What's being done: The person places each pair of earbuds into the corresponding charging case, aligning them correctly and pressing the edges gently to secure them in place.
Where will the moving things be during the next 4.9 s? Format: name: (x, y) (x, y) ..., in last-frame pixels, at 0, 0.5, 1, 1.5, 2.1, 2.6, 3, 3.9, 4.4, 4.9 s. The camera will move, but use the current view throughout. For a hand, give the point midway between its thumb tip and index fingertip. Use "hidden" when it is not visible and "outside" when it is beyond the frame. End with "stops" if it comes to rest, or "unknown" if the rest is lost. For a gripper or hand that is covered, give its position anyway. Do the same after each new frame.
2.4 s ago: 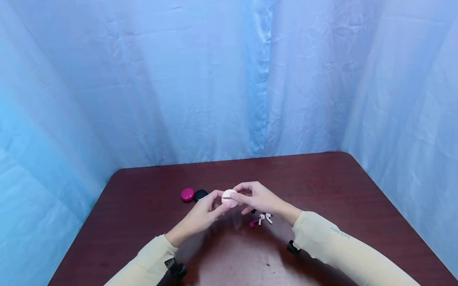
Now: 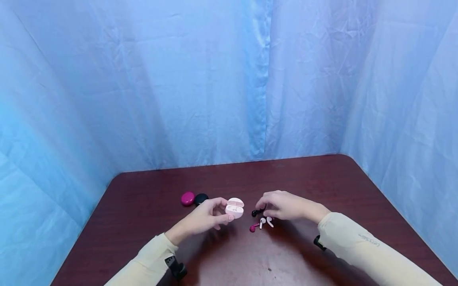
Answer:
pale pink earbud: (270, 221) (270, 221) (270, 222) (271, 223) (271, 223) (272, 223) (270, 220) (261, 210) (264, 206) (261, 205)
right hand: (264, 210) (271, 218) (272, 221) (273, 222) (272, 222) (273, 221) (271, 218) (265, 209) (267, 206) (260, 206)

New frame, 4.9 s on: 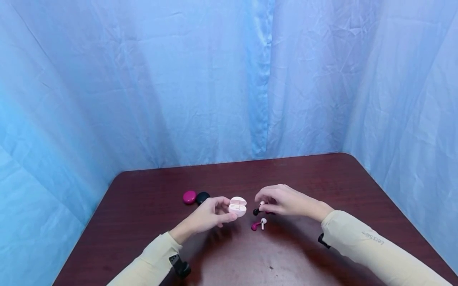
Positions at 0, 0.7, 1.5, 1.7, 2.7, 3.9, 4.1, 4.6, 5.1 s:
pale pink earbud: (262, 204) (251, 200) (240, 198) stops
right hand: (261, 205) (253, 199) (244, 197) (244, 197) (243, 198) (242, 200) (243, 201) (245, 205) (255, 213)

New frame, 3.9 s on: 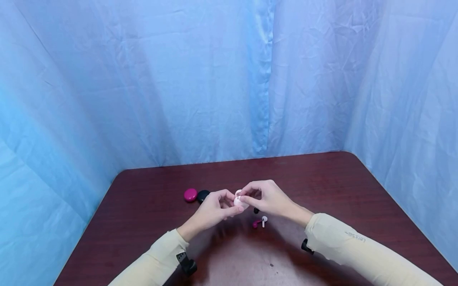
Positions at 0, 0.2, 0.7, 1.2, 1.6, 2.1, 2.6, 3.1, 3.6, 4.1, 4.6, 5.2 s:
right hand: (243, 198) (243, 199) (246, 203) (256, 212) (264, 214) (267, 218) (264, 218) stops

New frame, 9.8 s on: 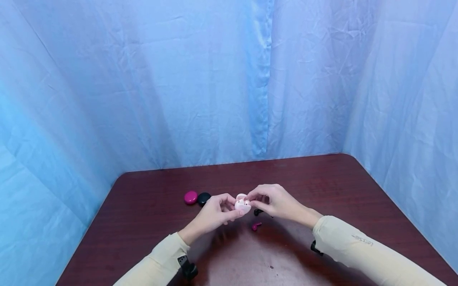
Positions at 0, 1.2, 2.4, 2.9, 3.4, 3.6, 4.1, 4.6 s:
pale pink charging case: (243, 205) (244, 204) (245, 205) (245, 205) (244, 206) (243, 206) (247, 203) (265, 188)
left hand: (244, 208) (244, 208) (246, 209) (246, 209) (244, 209) (244, 208) (249, 203) (265, 188)
right hand: (252, 201) (253, 194) (252, 202) (252, 203) (252, 205) (252, 206) (256, 202) (271, 183)

